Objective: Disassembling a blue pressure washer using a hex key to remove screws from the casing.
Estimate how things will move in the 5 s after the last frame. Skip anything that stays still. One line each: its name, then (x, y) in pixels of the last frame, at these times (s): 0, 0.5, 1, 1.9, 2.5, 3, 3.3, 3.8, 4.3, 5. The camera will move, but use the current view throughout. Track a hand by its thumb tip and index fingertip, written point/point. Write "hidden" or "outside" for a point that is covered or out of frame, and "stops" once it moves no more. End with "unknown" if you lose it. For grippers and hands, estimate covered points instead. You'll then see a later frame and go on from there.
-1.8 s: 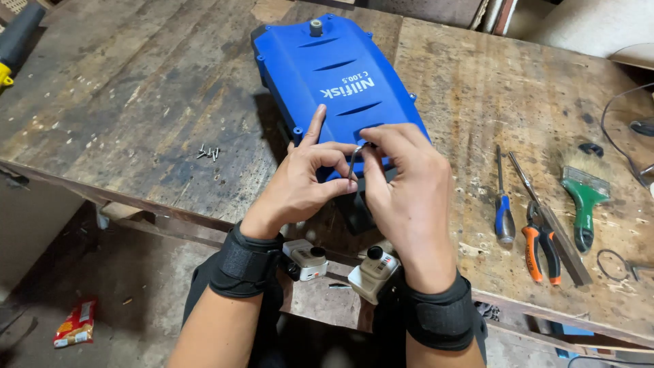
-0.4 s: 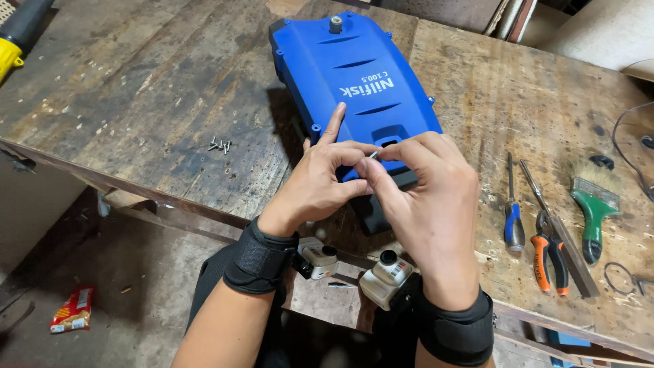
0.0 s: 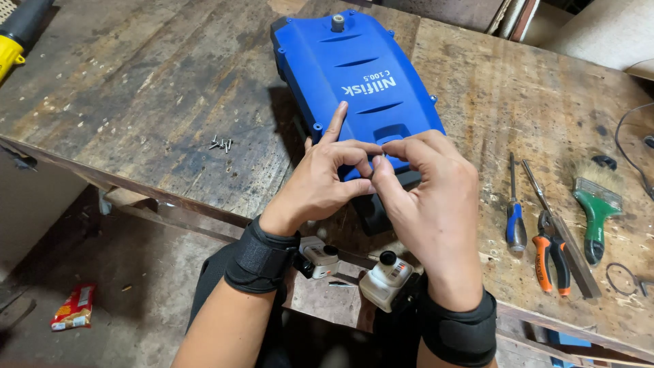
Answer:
right hand: (384, 159)/(388, 147) (400, 157)/(382, 149) (381, 151)/(399, 152) (382, 168)/(372, 149) (359, 166)/(365, 147) (401, 160)/(385, 138) (397, 162)/(373, 143) (387, 156)/(393, 145) (396, 169)/(373, 155) (399, 167)/(383, 149)

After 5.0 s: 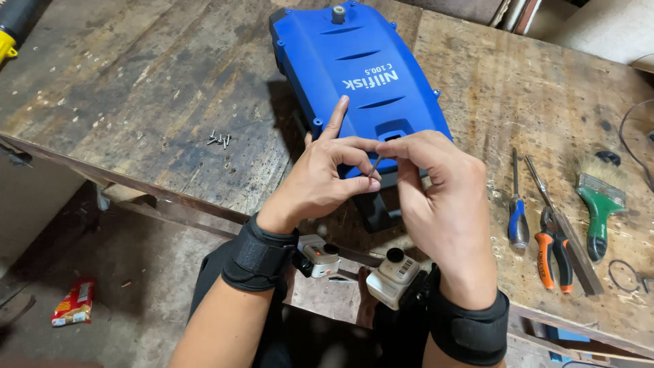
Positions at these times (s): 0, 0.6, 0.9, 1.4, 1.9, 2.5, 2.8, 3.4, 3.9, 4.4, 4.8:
small silver screw: hidden hidden hidden hidden hidden hidden hidden (238, 144) (230, 146) (225, 147) (225, 147)
left hand: (372, 187)/(371, 187) (374, 186)/(366, 183) (375, 189)/(368, 185) (374, 187)/(376, 176) (374, 189)/(360, 179) (377, 188)/(364, 181) (383, 189)/(368, 187) (254, 133)/(252, 124) (228, 140)/(227, 136) (222, 136)/(229, 129) (404, 198)/(388, 166)
right hand: (400, 162)/(383, 144) (381, 160)/(382, 141) (389, 155)/(382, 143) (372, 160)/(376, 143) (393, 158)/(373, 123) (372, 161)/(351, 145) (453, 129)/(436, 125) (616, 117)/(607, 112) (611, 133)/(604, 120) (604, 132)/(597, 121) (602, 141)/(598, 128)

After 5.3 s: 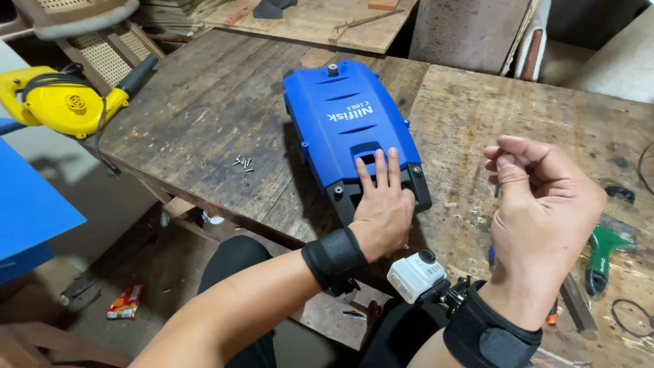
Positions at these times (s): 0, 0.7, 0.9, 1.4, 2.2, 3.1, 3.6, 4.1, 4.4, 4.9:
blue Nilfisk pressure washer: (350, 129) (358, 143) (359, 150) (366, 151) (375, 135) (367, 134) (367, 141) (361, 138) stops
metal hex key: (499, 184) (465, 192) (450, 182) (412, 159) (348, 182) (334, 173) stops
left hand: (400, 220)/(392, 205) (346, 239)/(346, 229) (336, 248)/(338, 239) (284, 221)/(293, 218) (293, 194)/(301, 195) (287, 215)/(306, 197) (334, 199)/(331, 185) (336, 201)/(343, 182) (334, 203)/(341, 184) (333, 204)/(336, 189)
right hand: (503, 153)/(500, 141) (467, 165)/(466, 154) (434, 160)/(431, 149) (408, 160)/(411, 142) (350, 167)/(349, 162) (343, 163)/(340, 159) (334, 173)/(332, 169) (335, 176)/(329, 168) (340, 176)/(331, 173) (341, 166)/(329, 176)

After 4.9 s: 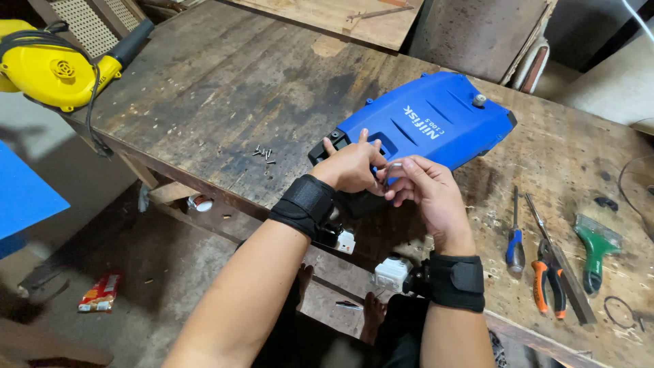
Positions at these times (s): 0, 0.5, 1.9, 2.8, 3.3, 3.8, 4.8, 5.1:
left hand: (381, 197)/(381, 182) (376, 193)/(389, 174) (380, 193)/(385, 169) (379, 192)/(382, 182) (379, 192)/(382, 180) (383, 189)/(388, 174) (381, 193)/(383, 183) (382, 193)/(381, 184)
right hand: (408, 160)/(389, 170) (410, 158)/(389, 169) (385, 161)/(388, 150) (395, 163)/(386, 156) (391, 165)/(383, 160) (383, 168)/(382, 163) (398, 164)/(389, 163) (405, 152)/(386, 163)

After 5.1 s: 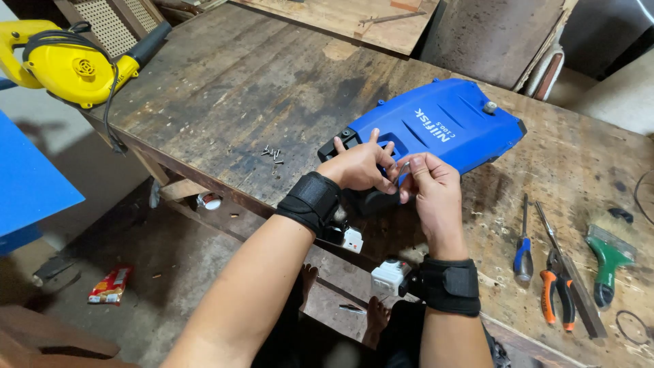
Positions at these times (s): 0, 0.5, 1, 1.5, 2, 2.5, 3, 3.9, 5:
left hand: (391, 195)/(390, 186) (389, 197)/(388, 185) (392, 196)/(394, 180) (393, 196)/(398, 172) (392, 194)/(402, 171) (394, 192)/(394, 185) (391, 194)/(392, 186) (383, 201)/(397, 183) (393, 194)/(391, 187)
right hand: (415, 154)/(396, 165) (404, 155)/(404, 159) (400, 162)/(396, 155) (391, 162)/(395, 159) (400, 163)/(403, 166) (412, 160)/(413, 161) (417, 163)/(406, 160) (424, 162)/(407, 160) (406, 160)/(403, 156)

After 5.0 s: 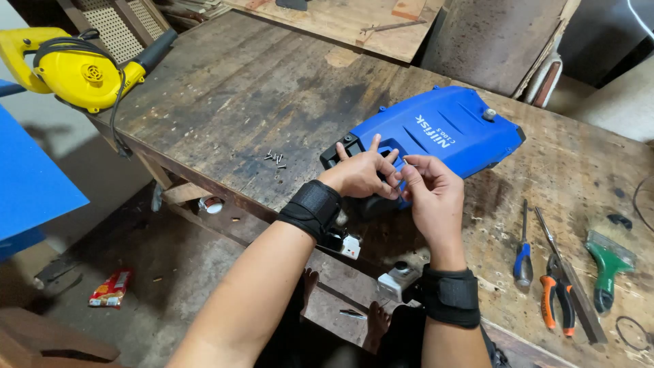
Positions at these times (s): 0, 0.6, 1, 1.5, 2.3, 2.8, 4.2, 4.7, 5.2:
left hand: (394, 199)/(392, 193) (396, 200)/(398, 183) (392, 197)/(400, 181) (395, 200)/(390, 195) (395, 202)/(389, 193) (393, 203)/(389, 195) (395, 199)/(401, 183) (394, 201)/(385, 194) (395, 204)/(388, 194)

